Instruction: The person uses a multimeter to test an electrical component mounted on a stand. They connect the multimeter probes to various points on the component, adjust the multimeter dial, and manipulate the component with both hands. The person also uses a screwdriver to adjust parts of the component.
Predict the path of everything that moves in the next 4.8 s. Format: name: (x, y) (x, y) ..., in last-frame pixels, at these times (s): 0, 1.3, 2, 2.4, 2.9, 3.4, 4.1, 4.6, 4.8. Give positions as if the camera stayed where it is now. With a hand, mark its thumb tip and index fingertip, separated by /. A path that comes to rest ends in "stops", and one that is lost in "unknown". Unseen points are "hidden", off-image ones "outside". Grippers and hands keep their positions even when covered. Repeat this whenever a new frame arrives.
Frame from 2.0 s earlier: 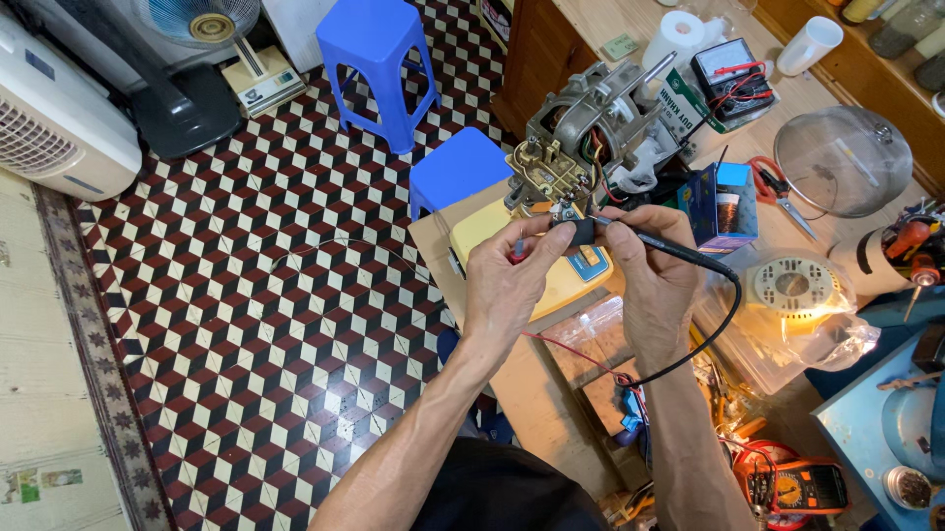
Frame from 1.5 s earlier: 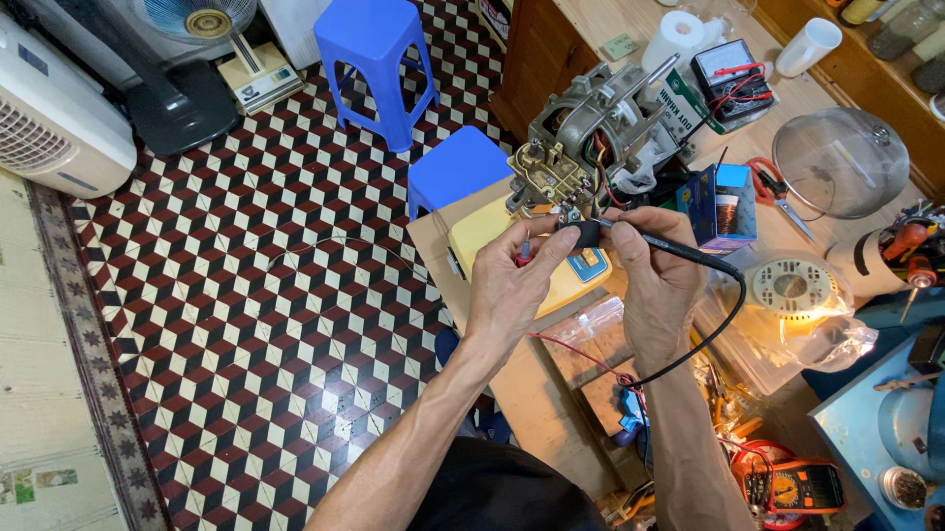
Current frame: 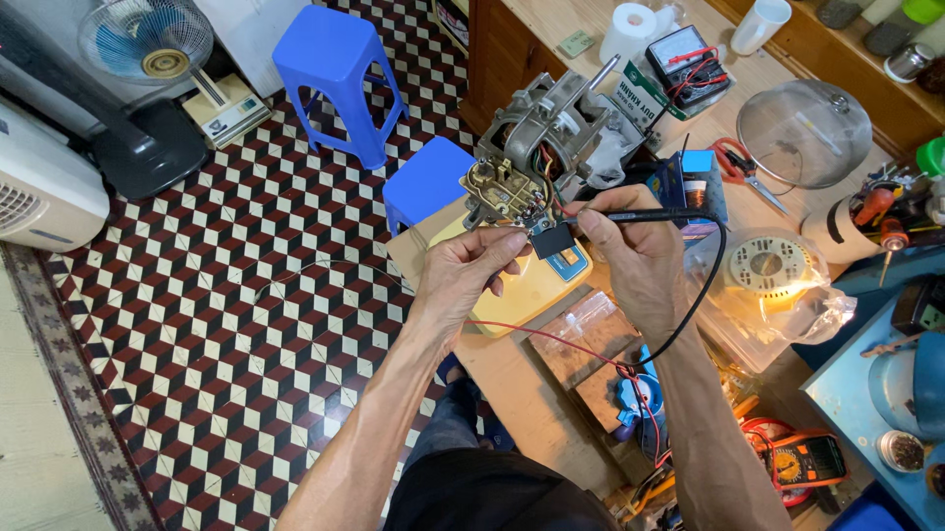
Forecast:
black multimeter probe: (628, 217) (563, 260) (566, 256) (560, 251) (560, 248) (555, 242) (561, 249) stops
red multimeter probe: (495, 254) (421, 306) (418, 296) (410, 293) (406, 288) (410, 289) (402, 288) (396, 287) (394, 287)
left hand: (516, 241)/(524, 238) (439, 270)/(441, 269) (435, 257)/(436, 262) (427, 255)/(431, 255) (422, 251)/(424, 256) (427, 249)/(428, 255) (417, 252)/(420, 247) (407, 252)/(413, 245) (409, 247)/(418, 243)
right hand: (587, 216)/(590, 212) (528, 272)/(531, 260) (532, 267)/(534, 256) (527, 266)/(530, 251) (526, 263)/(528, 247) (524, 258)/(523, 242) (532, 267)/(532, 253) stops

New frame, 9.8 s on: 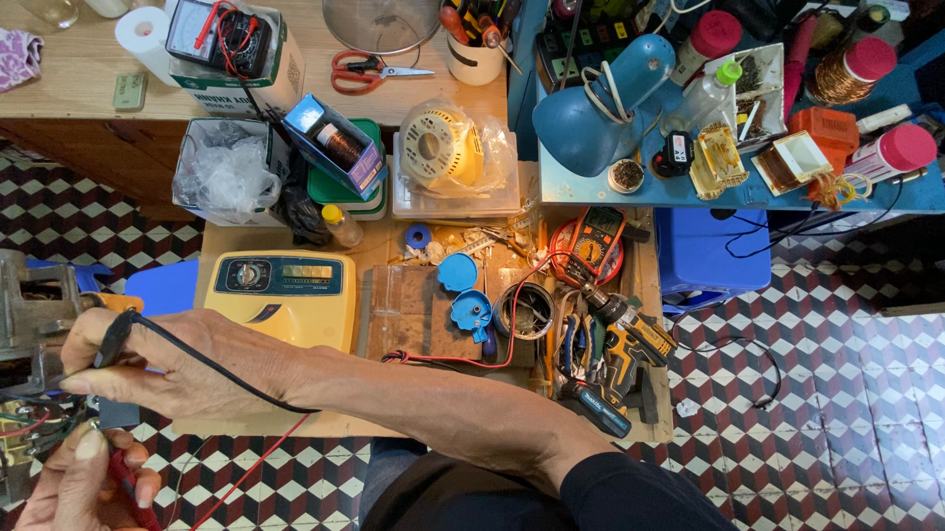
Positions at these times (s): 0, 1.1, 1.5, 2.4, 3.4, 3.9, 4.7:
grey metal fan motor: (33, 338) (33, 338) (33, 338) (33, 338) outside outside (120, 241)
black multimeter probe: (112, 339) (354, 309) (350, 325) (343, 357) stops
red multimeter probe: (125, 478) (215, 375) (356, 318) (370, 346) stops
left hand: (86, 437)/(99, 431) (137, 361)/(162, 341) (280, 328)/(284, 309) (47, 441)/(79, 396) outside outside (56, 315)/(59, 284)
right hand: (79, 395)/(86, 366) (348, 313)/(330, 299) (325, 303)/(319, 284) (238, 342)/(239, 314) (104, 360)/(102, 330) (104, 365)/(105, 330) (200, 303)/(208, 279)

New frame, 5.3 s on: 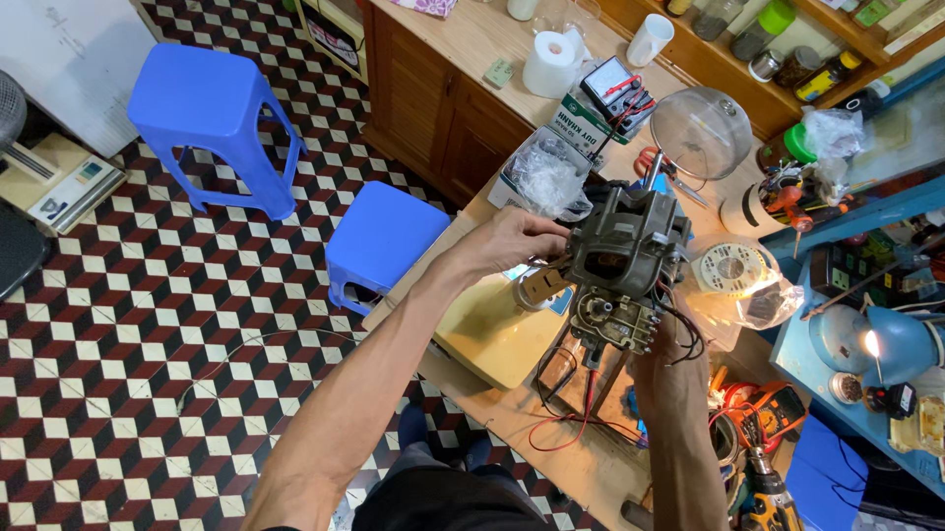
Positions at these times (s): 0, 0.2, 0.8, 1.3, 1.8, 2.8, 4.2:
grey metal fan motor: (625, 254) (625, 263) (647, 319) (661, 323) (657, 317) (685, 336) (649, 317)
left hand: (562, 248)/(572, 241) (571, 246)/(584, 238) (575, 285)/(592, 286) (578, 327)/(594, 321) (577, 327)/(604, 308) (608, 281)/(637, 283) (569, 332)/(585, 319)
right hand: (661, 302)/(652, 279) (708, 318)/(687, 298) (659, 468)/(677, 455) (591, 427)/(644, 437) (586, 377)/(595, 405) (683, 452)/(694, 447) (627, 425)/(631, 436)

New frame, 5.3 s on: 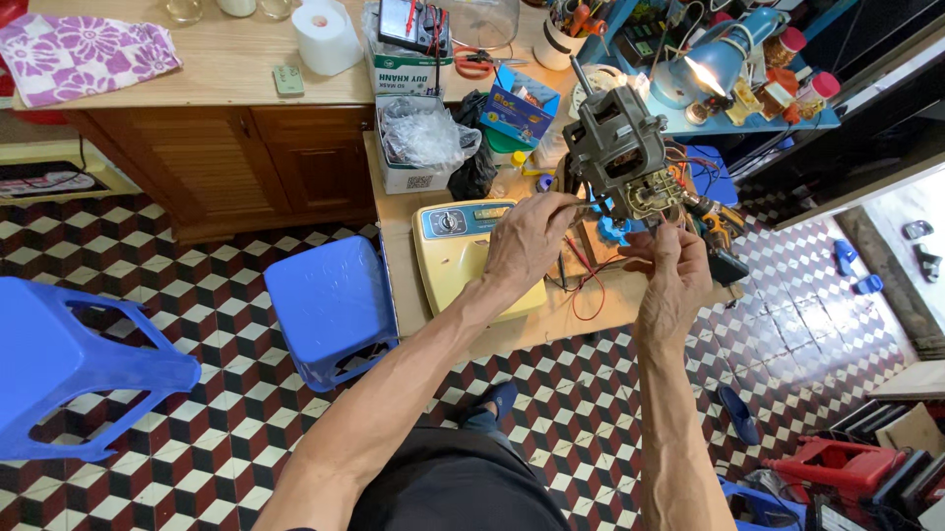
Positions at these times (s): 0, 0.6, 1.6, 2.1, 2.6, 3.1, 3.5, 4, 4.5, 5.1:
grey metal fan motor: (622, 148) (607, 154) (538, 153) (535, 150) (540, 151) (562, 153) (587, 153) (612, 156) (616, 157) (607, 159)
left hand: (569, 212)/(569, 203) (575, 218)/(575, 207) (512, 210)/(498, 198) (504, 215)/(493, 204) (506, 214)/(494, 200) (525, 212)/(513, 198) (547, 225)/(539, 213) (551, 232)/(550, 221) (549, 229)/(545, 218) (557, 232)/(555, 213)
right hand: (670, 229)/(655, 231) (641, 211)/(637, 199) (593, 194)/(584, 183) (594, 202)/(582, 194) (594, 199)/(581, 187) (605, 205)/(600, 194) (623, 206)/(615, 195) (618, 235)/(609, 233) (624, 236)/(615, 236) (642, 219)/(628, 209)

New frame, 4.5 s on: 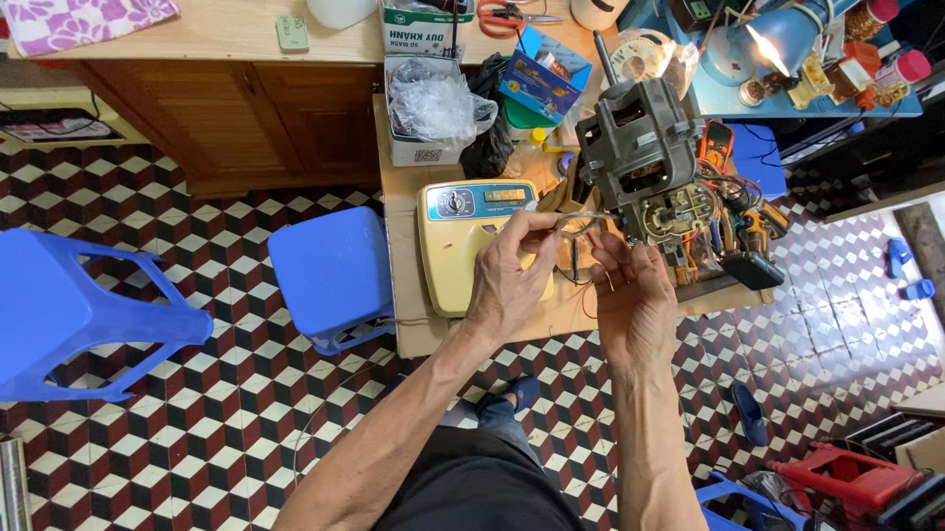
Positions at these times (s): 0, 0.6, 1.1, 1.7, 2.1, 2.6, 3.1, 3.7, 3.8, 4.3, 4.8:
grey metal fan motor: (645, 158) (635, 158) (635, 150) (667, 134) (685, 121) (694, 121) (695, 123) (687, 127) (690, 126) (713, 127) (693, 132)
left hand: (556, 237)/(553, 223) (565, 241)/(566, 219) (567, 222)/(583, 210) (619, 213)/(633, 201) (655, 204)/(662, 208) (633, 211)/(637, 217) (624, 203)/(627, 204) (627, 190)/(625, 190) (629, 189)/(623, 185) (642, 201)/(644, 192) (634, 202)/(633, 194)
right hand: (645, 250)/(634, 248) (669, 231)/(654, 216) (670, 214)/(669, 199) (697, 192)/(680, 181) (704, 184)/(685, 173) (729, 182)/(706, 170) (741, 184)/(718, 174) (750, 193)/(756, 198) (750, 194)/(760, 197) (769, 182)/(786, 188) (764, 229)/(784, 238)

